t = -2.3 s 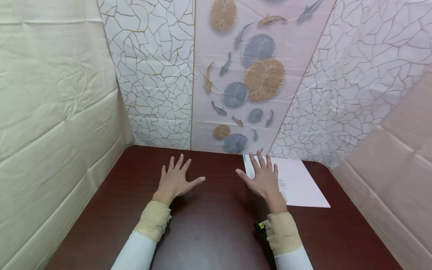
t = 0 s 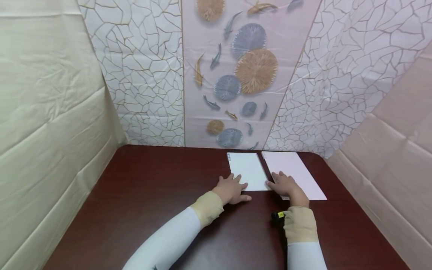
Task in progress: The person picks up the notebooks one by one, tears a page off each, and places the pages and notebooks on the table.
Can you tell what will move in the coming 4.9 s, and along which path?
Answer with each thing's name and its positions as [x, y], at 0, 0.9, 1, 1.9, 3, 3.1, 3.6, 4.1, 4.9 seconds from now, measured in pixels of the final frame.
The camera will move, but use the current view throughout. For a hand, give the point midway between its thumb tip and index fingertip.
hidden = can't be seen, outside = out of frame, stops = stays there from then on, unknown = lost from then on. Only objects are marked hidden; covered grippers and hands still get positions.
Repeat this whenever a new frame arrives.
small white spiral notebook with translucent cover: [248, 172] [208, 185] [205, 185] [197, 189] [198, 186] stops
large pale pink spiral notebook: [293, 175] [274, 182] [271, 183] [267, 186] stops
left hand: [253, 191] [212, 206] [210, 205] [195, 205] [216, 187] [217, 187] [217, 184] [222, 184] [217, 178]
right hand: [274, 177] [253, 183] [250, 184] [246, 188] [224, 183] [225, 185] [225, 189] [224, 189] [213, 189]

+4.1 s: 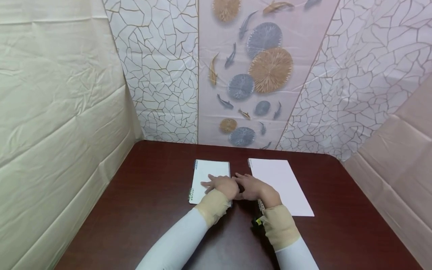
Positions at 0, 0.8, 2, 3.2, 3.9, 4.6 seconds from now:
small white spiral notebook with translucent cover: [211, 180] [211, 181] [201, 181] [196, 182] stops
left hand: [233, 182] [228, 175] [172, 165] [179, 169] [211, 176] [210, 176]
right hand: [235, 187] [224, 186] unknown

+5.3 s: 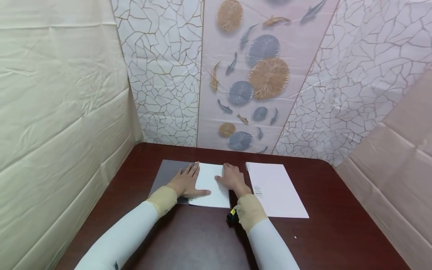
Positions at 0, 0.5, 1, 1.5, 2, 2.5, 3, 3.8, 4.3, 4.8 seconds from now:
right hand: [224, 169] [223, 172] [217, 164] [225, 169] [227, 172] stops

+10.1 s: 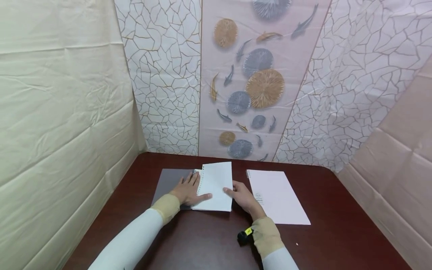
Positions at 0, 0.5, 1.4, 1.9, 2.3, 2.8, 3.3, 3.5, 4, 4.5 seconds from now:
white page with punched holes: [215, 187] [216, 185] [217, 188] [231, 180] [234, 176] [225, 201] [216, 224] [212, 231] [209, 238] [208, 240]
right hand: [227, 185] [228, 186] [230, 184] [242, 173] [247, 168] [234, 190] [223, 210] [217, 216] stops

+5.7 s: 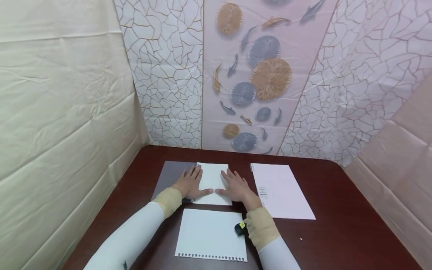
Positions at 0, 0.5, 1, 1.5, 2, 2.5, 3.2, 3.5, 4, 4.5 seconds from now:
left hand: [211, 178] [212, 179] [192, 163] [174, 164] [177, 168] stops

